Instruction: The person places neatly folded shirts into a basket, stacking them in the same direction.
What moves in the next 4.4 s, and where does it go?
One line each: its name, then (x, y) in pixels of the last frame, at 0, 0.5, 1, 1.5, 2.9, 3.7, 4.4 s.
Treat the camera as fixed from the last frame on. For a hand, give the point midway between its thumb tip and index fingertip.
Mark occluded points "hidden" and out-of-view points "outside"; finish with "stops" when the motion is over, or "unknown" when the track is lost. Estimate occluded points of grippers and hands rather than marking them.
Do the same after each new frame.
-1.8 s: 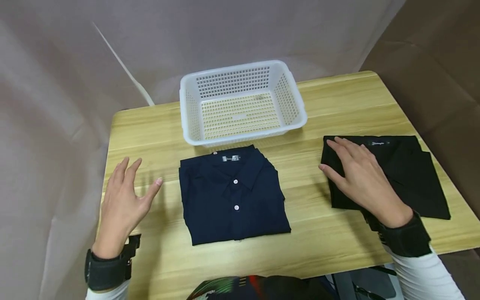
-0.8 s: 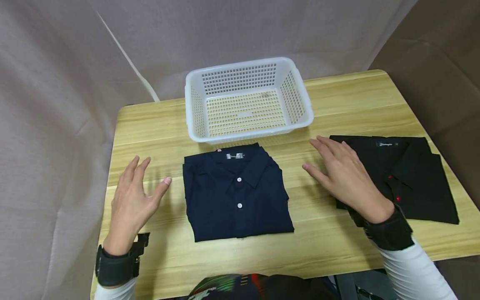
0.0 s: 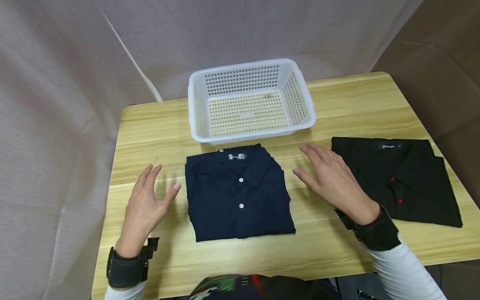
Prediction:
left hand: (178, 174) (183, 176) (188, 175) (192, 176) (201, 185) (201, 180) (199, 180)
right hand: (305, 158) (300, 159) (299, 159) (296, 160) (289, 165) (282, 168) (279, 169)

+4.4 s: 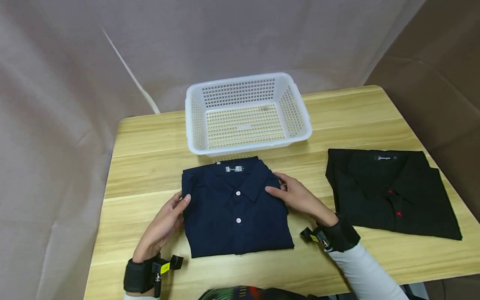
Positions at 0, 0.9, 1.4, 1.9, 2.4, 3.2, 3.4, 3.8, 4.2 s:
folded navy shirt with white buttons: (236, 208) (235, 214) (235, 214) (235, 212) (238, 209) (247, 198) (248, 196) (249, 190) (251, 175)
left hand: (196, 191) (213, 199) (212, 200) (212, 198) (213, 196) (217, 186) (218, 184) (219, 178) (220, 167)
right hand: (276, 180) (263, 190) (263, 190) (265, 190) (271, 189) (284, 180) (286, 178) (286, 170) (289, 155)

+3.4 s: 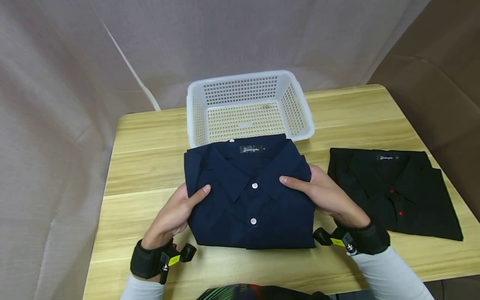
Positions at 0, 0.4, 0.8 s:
folded navy shirt with white buttons: (251, 195) (251, 188) (253, 173)
left hand: (219, 182) (221, 176) (222, 166)
right hand: (288, 177) (289, 169) (292, 154)

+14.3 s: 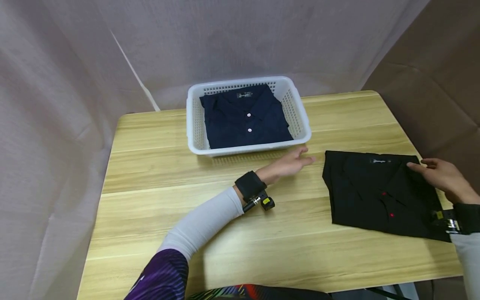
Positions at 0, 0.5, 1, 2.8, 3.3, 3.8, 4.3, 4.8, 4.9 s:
folded black shirt with red buttons: (385, 194) (385, 194) (385, 194) (349, 193) (351, 183) (351, 173) (341, 159) (331, 147) hidden
left hand: (318, 152) (315, 157) (329, 167) (328, 172) (333, 165) (328, 156) (315, 145) (303, 136) unknown
right hand: (426, 161) (429, 166) (425, 170) (380, 178) unknown

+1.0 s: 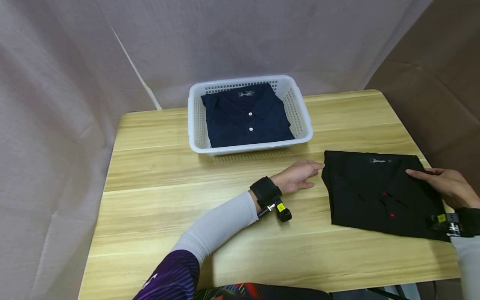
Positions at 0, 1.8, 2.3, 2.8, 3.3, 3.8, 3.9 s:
folded black shirt with red buttons: (385, 194) (351, 193) (353, 183) (353, 173) (342, 159) (332, 147) hidden
left hand: (331, 166) (330, 172) (335, 165) (330, 156) (317, 145) (305, 135) unknown
right hand: (428, 171) (382, 178) unknown

